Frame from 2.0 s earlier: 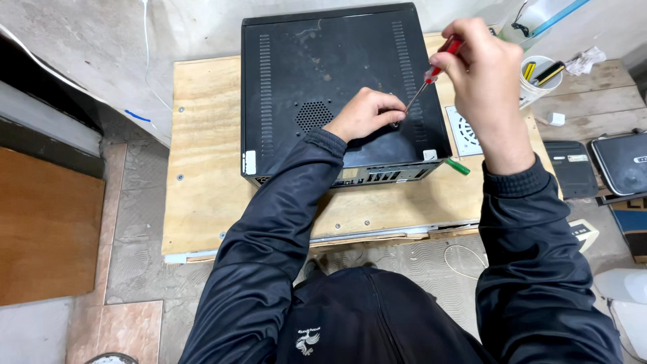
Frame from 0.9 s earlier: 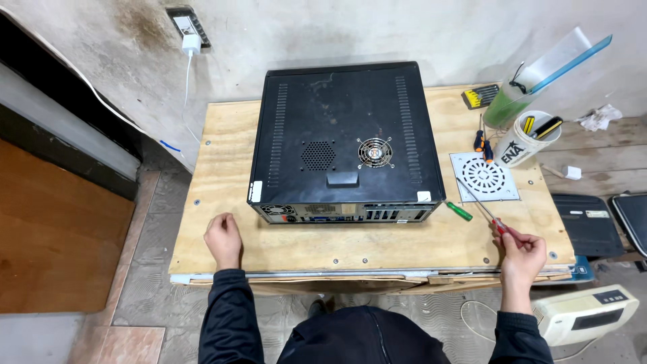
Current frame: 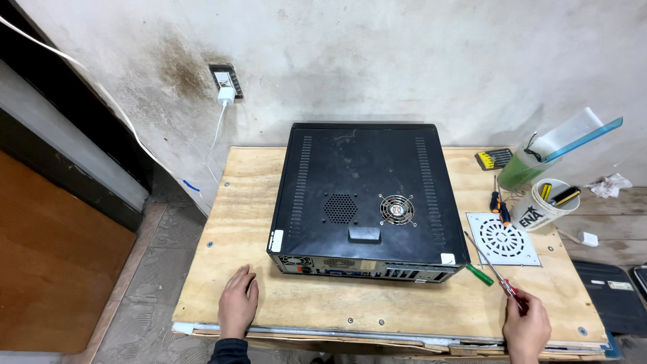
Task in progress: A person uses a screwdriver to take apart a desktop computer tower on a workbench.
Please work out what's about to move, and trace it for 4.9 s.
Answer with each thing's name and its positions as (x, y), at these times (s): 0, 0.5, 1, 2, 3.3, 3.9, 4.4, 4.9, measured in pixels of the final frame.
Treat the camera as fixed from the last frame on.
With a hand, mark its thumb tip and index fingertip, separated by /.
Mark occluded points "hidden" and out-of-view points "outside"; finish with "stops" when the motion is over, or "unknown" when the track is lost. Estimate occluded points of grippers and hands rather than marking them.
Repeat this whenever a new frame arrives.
red-handled screwdriver: (502, 283) (502, 283) (501, 285) (501, 285) (494, 288) (492, 293) (492, 294) (508, 283)
black vented side panel: (366, 192) (366, 192) (366, 192) (366, 192) (345, 199) (329, 215) stops
left hand: (255, 281)/(255, 273) (253, 282)/(254, 274) (252, 281)/(254, 274) (251, 281)/(253, 274) (432, 133)/(422, 121) (416, 121)/(410, 136) stops
right hand: (510, 295)/(519, 291) (510, 297)/(518, 291) (508, 297)/(516, 290) (508, 297)/(516, 289) (509, 307)/(509, 294) (508, 313)/(508, 299) (507, 314)/(508, 302) (484, 301)/(472, 275)

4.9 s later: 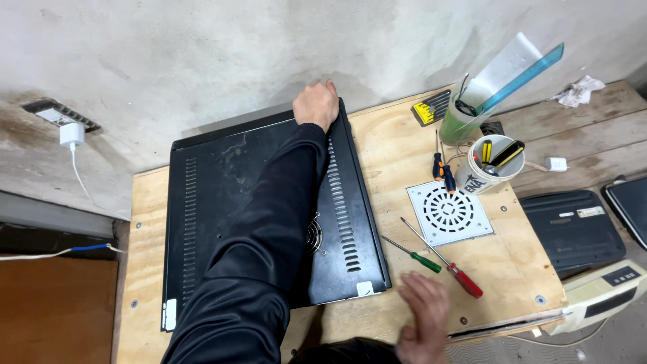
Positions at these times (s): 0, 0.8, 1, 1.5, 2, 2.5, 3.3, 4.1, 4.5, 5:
black computer tower: (271, 214) (271, 214) (271, 214) (271, 214) (271, 214) (271, 214) (274, 219) (278, 224) (236, 242) (220, 257)
black vented side panel: (271, 216) (276, 217) (273, 214) (270, 214) (269, 208) (280, 199) (286, 194) (289, 193) (266, 203) (291, 203)
left hand: (329, 81)/(325, 103) (335, 81)/(332, 106) (331, 79)/(328, 102) (333, 81)/(331, 106) (300, 74)/(328, 91) (252, 182)/(252, 169) (167, 332)/(181, 272) (145, 280)/(181, 251) (90, 314)/(101, 266) (108, 357)/(97, 268)
right hand: (410, 324)/(400, 287) (357, 269)/(361, 242) (358, 279)/(361, 242) (357, 278)/(362, 239) (369, 254)/(364, 235) (372, 249)/(368, 230) (381, 231)/(383, 209) (388, 214)/(389, 192) (372, 245)/(369, 244) (377, 245)/(360, 238)

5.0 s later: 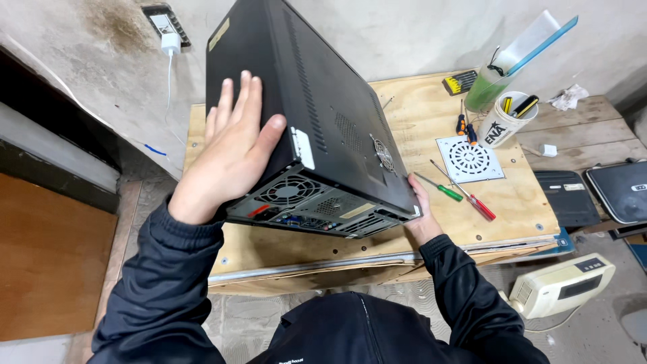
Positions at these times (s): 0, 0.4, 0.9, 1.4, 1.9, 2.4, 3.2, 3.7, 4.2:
black computer tower: (303, 136) (313, 130) (336, 123) (347, 127) (350, 123) (344, 121) (328, 119) (294, 115) (300, 120)
black vented side panel: (349, 121) (366, 122) (404, 139) (407, 146) (412, 90) (407, 70) (391, 89) (365, 119) (365, 122)
left hand: (283, 120)/(258, 83) (335, 86)/(301, 51) (395, 79)/(349, 38) (407, 79)/(366, 46) (291, 150)/(281, 95) (306, 154)/(288, 111) (271, 163)/(273, 163) (211, 139)/(237, 145) (220, 153)/(229, 153)
right hand: (408, 174)/(390, 174) (394, 175)/(380, 180) (370, 161)/(366, 147) (390, 169)/(385, 147) (420, 177)/(418, 120) (442, 100)/(431, 58) (405, 117)/(405, 71) (353, 160)/(361, 102) (352, 164)/(358, 104)

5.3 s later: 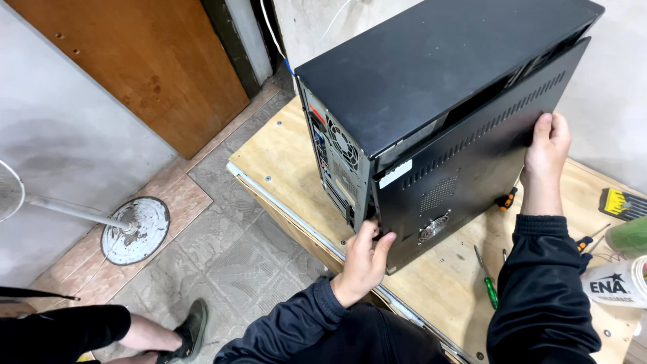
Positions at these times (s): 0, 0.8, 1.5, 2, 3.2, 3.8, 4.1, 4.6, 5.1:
black vented side panel: (475, 157) (463, 149) (461, 145) (460, 146) (459, 147) (459, 151) (460, 152) (463, 154) (466, 145)
left hand: (392, 234)/(384, 236) (366, 222)/(363, 216) (377, 218)/(364, 213) (380, 217)/(358, 221) (380, 217)/(356, 226) (378, 222)/(361, 226) (379, 221)/(365, 223) (378, 218)/(360, 210) (394, 195)/(368, 189)
right hand: (548, 111)/(537, 118) (538, 104)/(543, 88) (542, 94)/(545, 86) (530, 96)/(552, 80) (537, 101)/(565, 81) (533, 107)/(554, 90) (533, 104)/(557, 90) (530, 108)/(557, 91) (495, 146)/(516, 126)

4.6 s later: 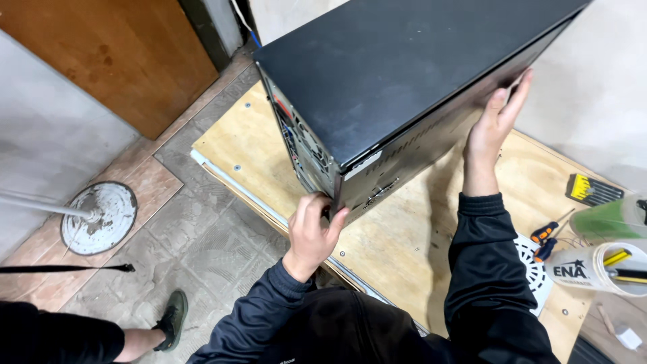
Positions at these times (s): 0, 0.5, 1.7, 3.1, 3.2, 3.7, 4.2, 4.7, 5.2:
black vented side panel: (435, 140) (438, 131) (459, 127) (426, 132) (428, 131) (444, 121) (433, 114) (434, 120) (441, 123)
left hand: (346, 211)/(328, 202) (362, 189)/(333, 183) (364, 213)/(343, 210) (350, 183)/(332, 186) (352, 184)/(332, 186) (367, 190)/(346, 188) (354, 181)/(334, 181) (361, 194)/(340, 193) (360, 212)/(342, 206)
right hand: (504, 90)/(531, 72) (467, 130)/(489, 109) (463, 143)/(497, 109) (452, 129)/(489, 92) (452, 130)/(490, 93) (430, 160)/(480, 102) (386, 169)/(449, 101) (387, 177)/(448, 111) (390, 192)/(462, 122)

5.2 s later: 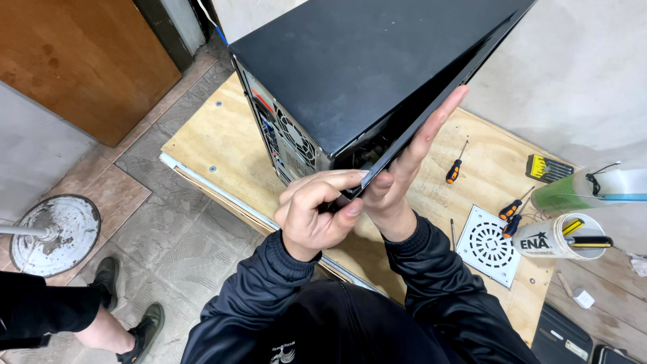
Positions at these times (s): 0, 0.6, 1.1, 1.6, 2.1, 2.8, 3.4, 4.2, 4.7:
black vented side panel: (435, 109) (437, 106) (438, 104) (433, 103) (435, 102) (433, 102) (433, 103) (438, 98) (427, 97)
left hand: (363, 201)/(343, 197) (366, 191)/(343, 194) (365, 188)/(343, 191) (368, 183)/(345, 187) (369, 184)/(347, 187) (369, 183)/(348, 185) (369, 184)/(349, 186) (372, 181)/(351, 183) (347, 179)/(324, 177)
right hand: (387, 180)/(452, 108) (388, 178)/(439, 103) (390, 180)/(431, 102) (391, 176)/(430, 100) (393, 178)/(435, 102) (393, 176)/(434, 101) (392, 176)/(436, 101) (396, 170)/(439, 96) (364, 170)/(404, 98)

